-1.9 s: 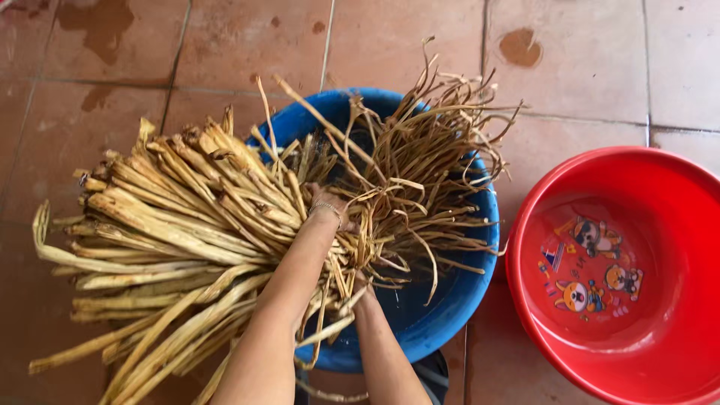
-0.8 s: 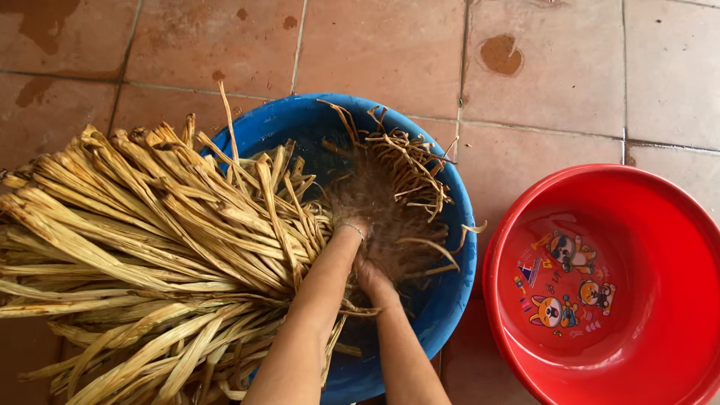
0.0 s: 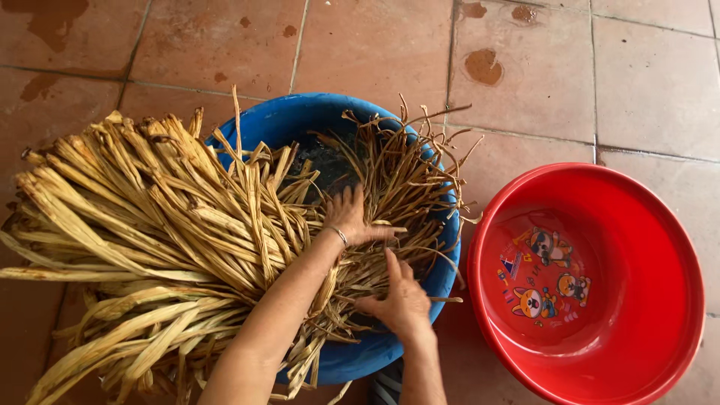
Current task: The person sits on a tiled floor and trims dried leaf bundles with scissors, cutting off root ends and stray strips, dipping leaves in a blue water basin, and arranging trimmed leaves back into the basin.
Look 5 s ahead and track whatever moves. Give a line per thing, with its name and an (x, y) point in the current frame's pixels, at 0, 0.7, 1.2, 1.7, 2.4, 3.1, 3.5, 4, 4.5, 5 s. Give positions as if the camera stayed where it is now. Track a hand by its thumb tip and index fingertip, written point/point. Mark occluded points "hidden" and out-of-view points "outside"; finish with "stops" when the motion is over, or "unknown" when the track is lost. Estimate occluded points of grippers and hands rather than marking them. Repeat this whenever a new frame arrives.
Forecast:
bundle of dried leaves: (248, 231) (240, 232) (236, 251) (237, 238) (275, 248) (316, 240) (315, 241) (319, 253) stops
red plastic basin: (585, 281) (585, 281) (585, 281) (590, 300) (636, 366) (645, 367) stops
left hand: (394, 234)/(360, 173) (374, 228)/(373, 194) (384, 317)/(383, 225) (359, 262)/(368, 213) (381, 249)/(387, 194) (469, 271)/(479, 189) (436, 253)/(445, 187) (366, 342)/(369, 330) (336, 360)/(339, 352) (335, 372)/(325, 330)
right hand: (361, 305)/(394, 245) (391, 295)/(386, 258) (491, 341)/(458, 330) (528, 372)/(523, 360) (573, 387)/(540, 366) (433, 301)/(421, 284) (471, 315)/(468, 304) outside outside outside

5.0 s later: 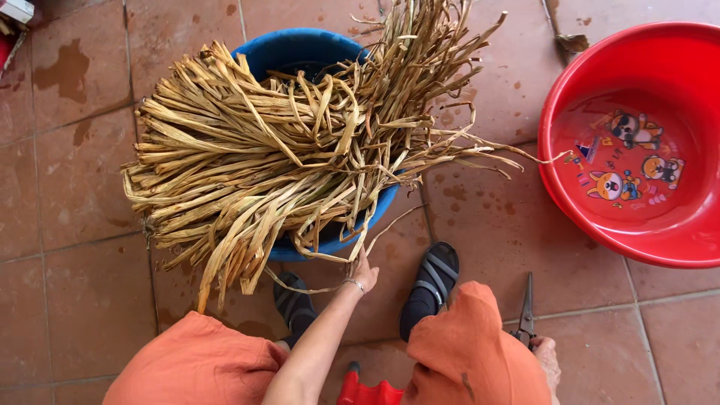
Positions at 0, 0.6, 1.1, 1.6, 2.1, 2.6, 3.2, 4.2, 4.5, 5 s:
black scissors: (526, 321) (485, 287) (482, 273) (501, 253) (458, 250) (462, 256) (478, 272) (466, 272) (464, 283) (502, 284)
left hand: (381, 267)/(362, 237) (409, 240)/(407, 237) (414, 243)/(413, 239) (392, 219)/(395, 212) (353, 168)/(353, 164) (398, 206)/(407, 199) (386, 212)/(394, 206) (415, 231)/(409, 229) (414, 234)/(410, 232) (408, 242)/(405, 243)
right hand: (510, 346)/(530, 339) (486, 297)/(488, 276) (477, 278)/(477, 267) (491, 266)/(499, 243) (449, 265)/(462, 234) (464, 267)/(454, 239) (496, 281)/(468, 254) (464, 281)/(458, 269) (472, 287)/(452, 269) (509, 286)/(482, 278)

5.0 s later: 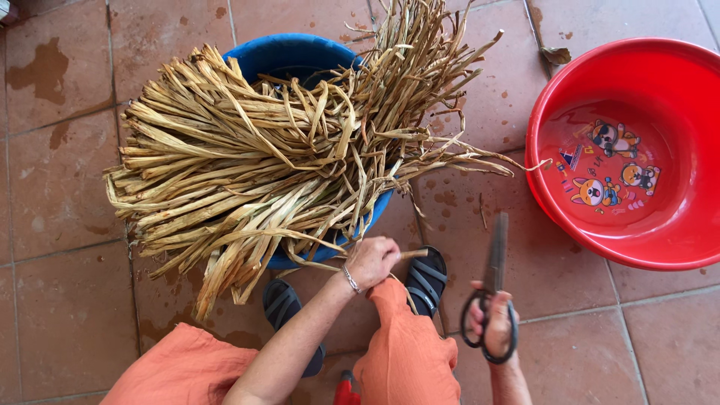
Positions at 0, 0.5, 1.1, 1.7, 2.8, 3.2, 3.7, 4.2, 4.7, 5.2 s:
black scissors: (492, 292) (464, 293) (439, 268) (461, 272) (434, 272) (453, 270) (432, 260) (443, 271) (432, 265) (451, 274)
left hand: (399, 252)/(396, 253) (390, 183)/(392, 178) (396, 213)/(393, 208) (388, 220)/(383, 219) (394, 224)/(397, 214) (388, 219)/(387, 214) (388, 219)/(389, 215) (398, 202)/(398, 197) (429, 198)/(430, 193) (410, 202)/(412, 183)
right hand: (499, 294)/(472, 287) (471, 297)/(457, 278) (449, 278)/(432, 255) (462, 278)/(448, 267) (432, 285)/(431, 262) (463, 277)/(446, 256) (431, 270)/(429, 257) (444, 282)/(440, 260) (423, 275)/(434, 249) (446, 281)/(448, 266)

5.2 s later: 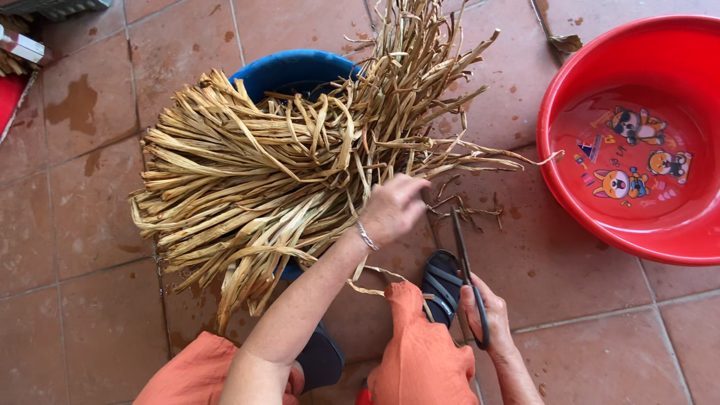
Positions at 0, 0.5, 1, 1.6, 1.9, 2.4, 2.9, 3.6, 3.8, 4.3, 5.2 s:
bundle of dried leaves: (306, 165) (306, 165) (306, 165) (306, 165) (306, 165) (306, 165) (306, 165) (306, 165) (306, 165) (304, 154) (302, 150)
black scissors: (469, 279) (476, 275) (485, 267) (481, 225) (479, 241) (481, 275) (507, 249) (518, 248) (512, 228) (527, 241) (443, 201)
left hand: (420, 209)/(421, 189) (402, 188)/(401, 180) (425, 203)/(426, 192) (406, 198)/(411, 177) (411, 203)/(409, 192) (415, 200)/(414, 198) (410, 202)/(409, 199) (425, 192)/(419, 193) (425, 204)/(420, 201) (395, 166)/(386, 124) (288, 122)/(274, 92)
right hand: (464, 287)/(466, 271) (476, 287)/(474, 266) (488, 272)/(478, 266) (486, 219)/(469, 230) (479, 239)/(466, 246) (479, 283)/(478, 272) (499, 256)/(506, 239) (528, 260)/(514, 232) (523, 238)/(498, 220) (519, 250)/(514, 228) (438, 202)/(446, 218)

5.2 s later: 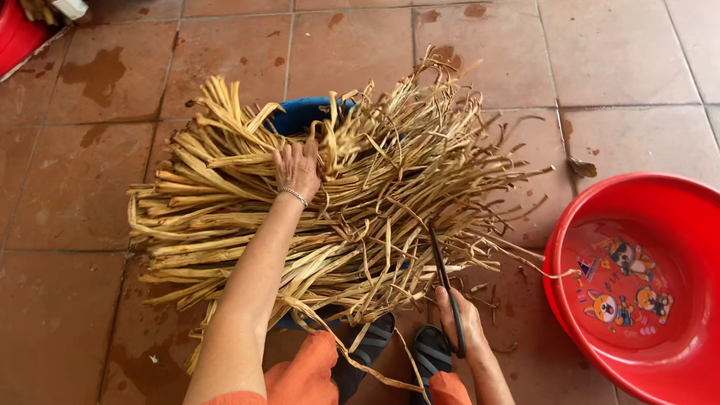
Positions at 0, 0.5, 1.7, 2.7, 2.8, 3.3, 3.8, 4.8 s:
black scissors: (444, 287) (448, 301) (455, 320) (500, 345) (492, 337) (465, 295) (443, 242) (478, 337)
left hand: (313, 166)/(310, 136) (384, 207)/(375, 201) (415, 211)/(420, 211) (391, 206)/(387, 207) (378, 196)/(371, 197) (381, 194)/(379, 197) (390, 228)/(388, 226) (409, 243)/(406, 239)
right hand: (441, 288)/(442, 303) (450, 306)/(439, 304) (472, 334)/(445, 306) (506, 356)/(486, 324) (498, 351)/(480, 319) (478, 302)/(455, 274) (451, 241)/(436, 250) (468, 347)/(483, 324)

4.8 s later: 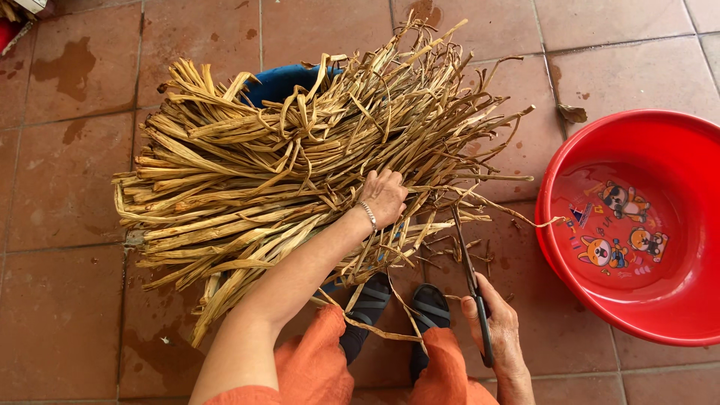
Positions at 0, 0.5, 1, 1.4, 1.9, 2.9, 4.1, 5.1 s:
black scissors: (474, 287) (457, 288) (448, 293) (498, 311) (438, 304) (448, 294) (455, 302) (450, 323)
left hand: (401, 204)/(398, 201) (438, 192)/(440, 187) (457, 219)/(456, 214) (428, 254)/(428, 252) (396, 211)/(396, 208) (375, 219)/(375, 214) (396, 232)/(398, 223) (409, 198)/(410, 195)
right hand: (464, 297)/(479, 274) (444, 304)/(462, 274) (436, 296)/(449, 277) (487, 315)/(487, 301) (430, 314)/(444, 296) (438, 303)/(451, 282) (448, 305)/(459, 285) (443, 337)/(458, 314)

